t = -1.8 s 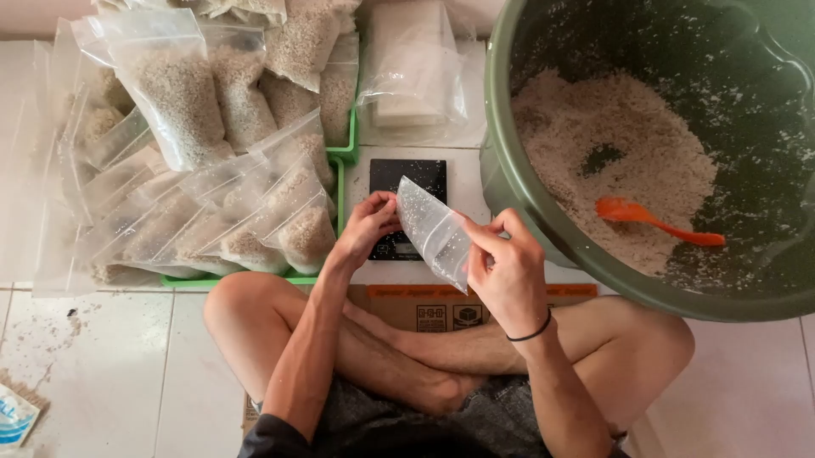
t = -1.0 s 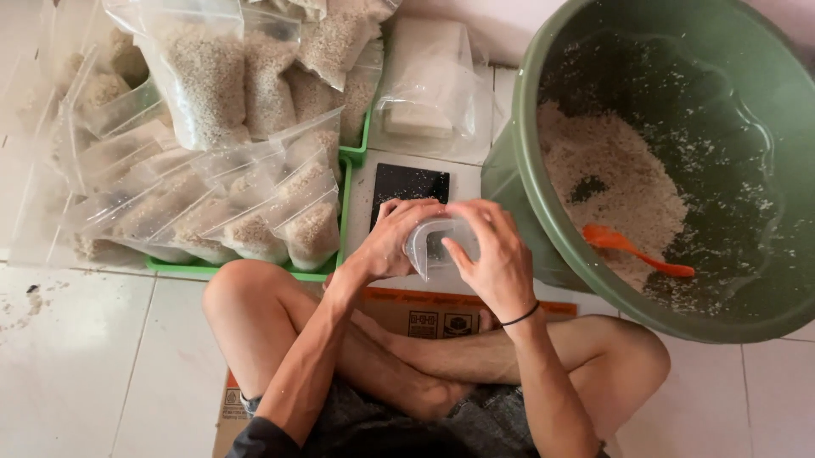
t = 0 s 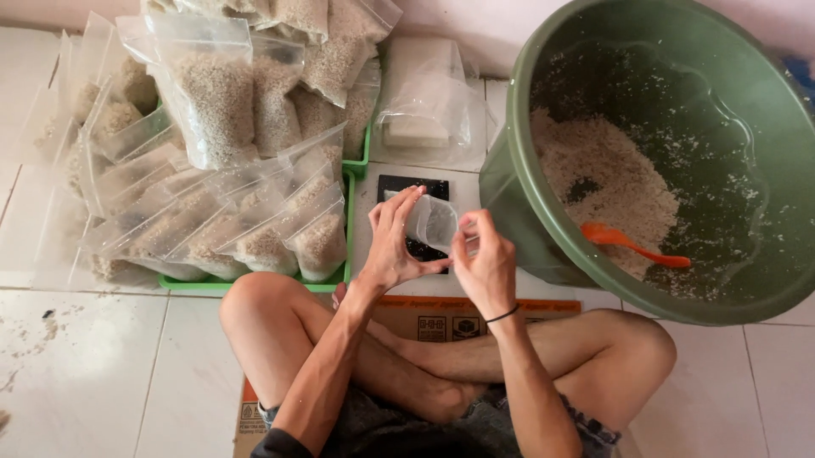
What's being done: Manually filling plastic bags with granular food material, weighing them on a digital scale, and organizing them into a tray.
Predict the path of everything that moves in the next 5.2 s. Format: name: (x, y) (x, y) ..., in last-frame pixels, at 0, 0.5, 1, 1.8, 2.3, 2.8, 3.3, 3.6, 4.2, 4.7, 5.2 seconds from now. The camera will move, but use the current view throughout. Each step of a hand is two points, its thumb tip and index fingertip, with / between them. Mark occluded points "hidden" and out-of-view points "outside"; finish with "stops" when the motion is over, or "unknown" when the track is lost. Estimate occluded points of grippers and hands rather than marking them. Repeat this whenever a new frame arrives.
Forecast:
clear plastic zip bag: (432, 223) (439, 264) (436, 239) (681, 153) (632, 151) (632, 150) (645, 148) (642, 164) (622, 171) stops
orange plastic scoop: (624, 242) (624, 242) (624, 242) (624, 242) (598, 241) (606, 201) (639, 220) (722, 181) (696, 171) (672, 167) (676, 161)
left hand: (453, 263)/(420, 189) (438, 288)/(457, 215) (451, 281)/(431, 202) (656, 211)/(715, 75) (636, 203)/(632, 111) (633, 205)/(629, 105) (668, 211)/(629, 113) (643, 234)/(626, 127) (636, 227)/(605, 138) (619, 220)/(591, 141) (628, 215)/(595, 132)
right hand: (457, 237)/(459, 228) (460, 240)/(444, 245) (450, 245)/(442, 228) (719, 157)/(710, 131) (622, 247)/(627, 245) (634, 202)/(632, 209) (657, 218)/(676, 231) (759, 191)/(748, 218) (721, 190)/(707, 198) (701, 187)/(693, 197) (696, 189)/(694, 196)

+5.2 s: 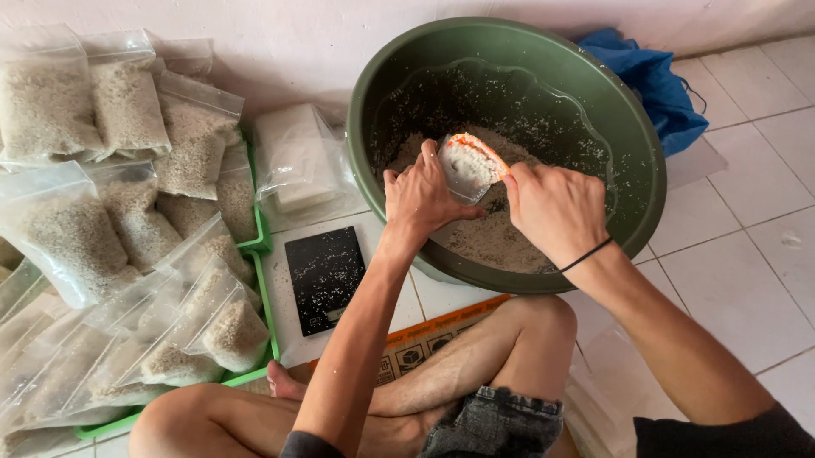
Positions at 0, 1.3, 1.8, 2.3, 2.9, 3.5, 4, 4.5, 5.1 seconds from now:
clear plastic zip bag: (463, 182) (461, 175) (460, 175) (459, 168) (459, 179) (460, 185) (462, 191) (466, 205) (469, 196)
orange plastic scoop: (492, 162) (527, 198) (516, 211) (540, 138) (501, 159) (491, 166) (487, 177) (498, 179) (536, 138)
left hand: (484, 215)/(433, 153) (477, 217)/(439, 159) (473, 216)/(439, 161) (475, 208)/(437, 151) (478, 211)/(430, 158) (479, 218)/(432, 167) (473, 228)/(433, 180) (444, 235)/(436, 179) (480, 233)/(446, 179)
right hand: (513, 180)/(520, 185) (543, 191)/(554, 195) (530, 205)/(532, 220) (576, 147)/(562, 154) (526, 163)/(523, 164) (519, 175)/(516, 189) (513, 188)/(522, 205) (529, 199)/(531, 198) (554, 147)/(558, 150)

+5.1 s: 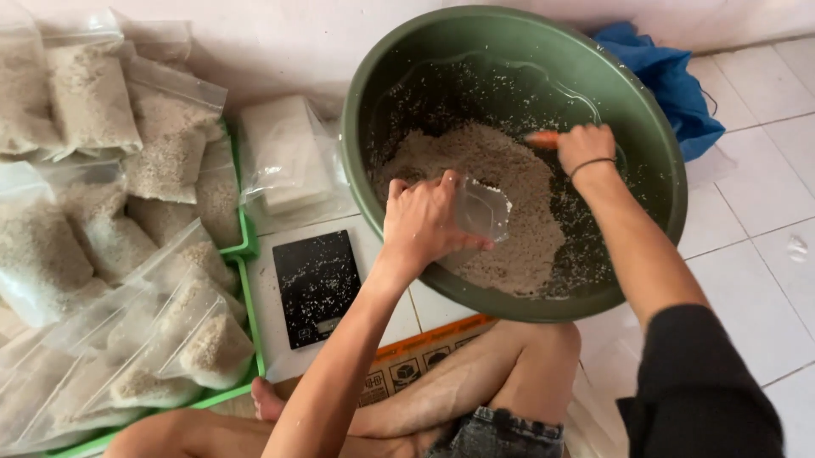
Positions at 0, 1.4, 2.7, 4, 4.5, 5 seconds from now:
orange plastic scoop: (545, 140) (533, 205) (513, 192) (554, 158) (522, 214) (534, 223)
left hand: (490, 253)/(453, 191) (484, 249)/(446, 191) (489, 243)/(441, 190) (431, 200)/(444, 188) (436, 210)/(450, 191) (434, 217)/(446, 184)
right hand: (565, 151)/(568, 154) (565, 216)/(556, 225) (551, 217)/(537, 207) (576, 156)/(579, 161) (529, 218)/(526, 217) (555, 216)/(556, 232)

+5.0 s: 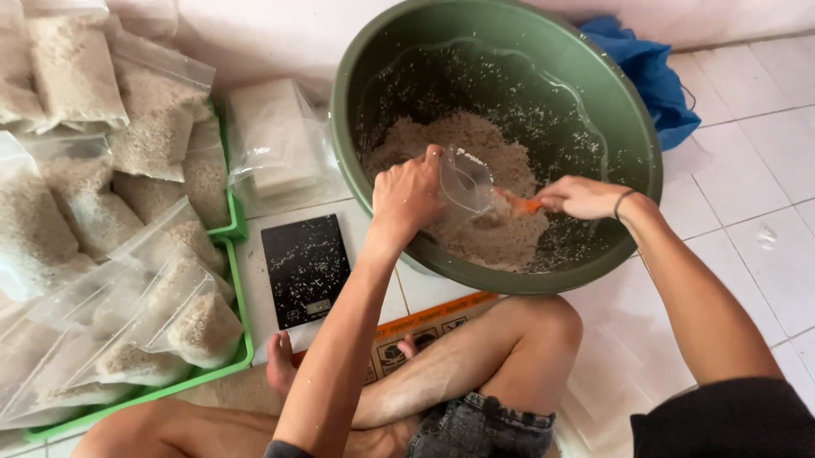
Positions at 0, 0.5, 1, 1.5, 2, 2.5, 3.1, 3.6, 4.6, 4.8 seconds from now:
orange plastic scoop: (520, 205) (534, 161) (512, 174) (510, 173) (508, 171) (505, 171) (531, 155) (499, 156) (525, 186) (542, 164)
left hand: (423, 193)/(435, 162) (425, 191)/(438, 161) (428, 195)/(436, 162) (431, 196)/(437, 164) (432, 200)/(437, 165) (431, 199)/(436, 164) (419, 196)/(432, 166) (438, 220)/(437, 170) (424, 198)/(437, 163) (425, 197)/(436, 164)
right hand: (540, 197)/(541, 214) (569, 172)/(550, 174) (542, 186)/(528, 179) (542, 188)/(529, 181) (540, 192)/(534, 186) (538, 199)/(532, 191) (560, 172)/(552, 169) (526, 160)/(527, 164) (557, 191)/(548, 196) (582, 180)/(566, 176)

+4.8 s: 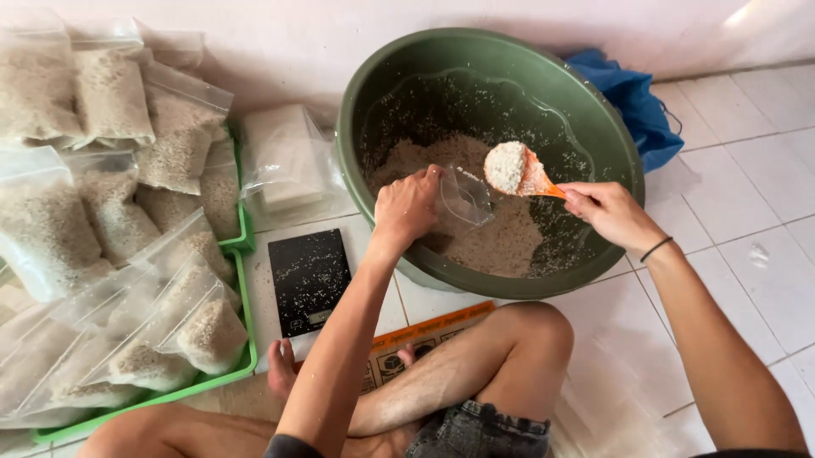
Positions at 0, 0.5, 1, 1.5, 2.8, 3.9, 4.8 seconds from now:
clear plastic zip bag: (462, 200) (457, 205) (456, 207) (457, 208) (450, 204) (438, 198) (447, 197)
orange plastic scoop: (534, 181) (505, 192) (500, 192) (502, 188) (494, 231) (494, 231) (498, 211)
left hand: (424, 209)/(435, 180) (428, 211)/(434, 178) (427, 213)/(434, 179) (426, 213)/(434, 180) (417, 194)/(408, 205) (411, 230)/(414, 176) (424, 221)/(411, 182)
right hand: (571, 194)/(556, 191) (534, 205)/(521, 195) (531, 213)/(524, 206) (531, 204)/(520, 200) (485, 208)/(481, 209) (496, 216)/(500, 211) (514, 206)/(514, 204)

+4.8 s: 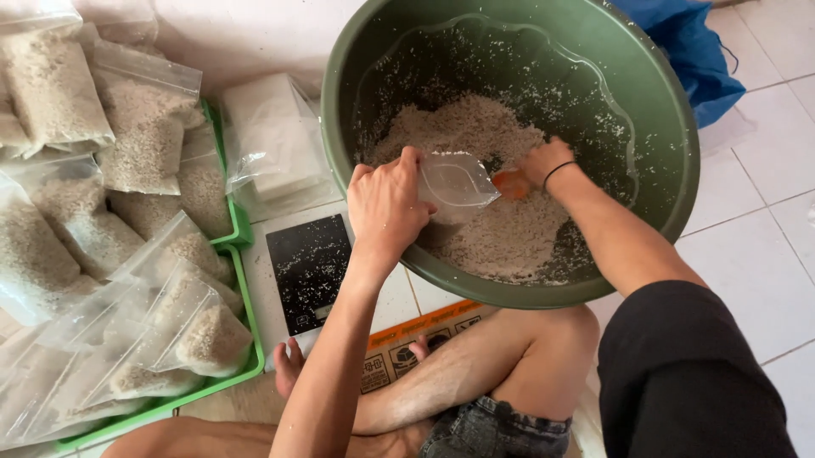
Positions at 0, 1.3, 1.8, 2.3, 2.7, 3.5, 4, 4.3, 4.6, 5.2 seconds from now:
orange plastic scoop: (517, 182) (532, 152) (514, 163) (511, 170) (510, 171) (507, 183) (535, 128) (527, 197) (510, 204) (518, 168)
left hand: (430, 214)/(414, 169) (438, 210)/(415, 168) (439, 210)/(416, 167) (441, 210)/(416, 167) (414, 199)/(416, 167) (404, 194)/(414, 169) (409, 194)/(414, 171) (416, 197)/(416, 170) stops
right hand: (535, 174)/(535, 171) (568, 159)/(555, 158) (549, 170)/(534, 159) (541, 174)/(534, 166) (541, 175)/(540, 173) (553, 191)/(535, 182) (556, 144)/(553, 134) (544, 177)/(552, 185) (524, 200)/(527, 199) (539, 167)/(539, 182)

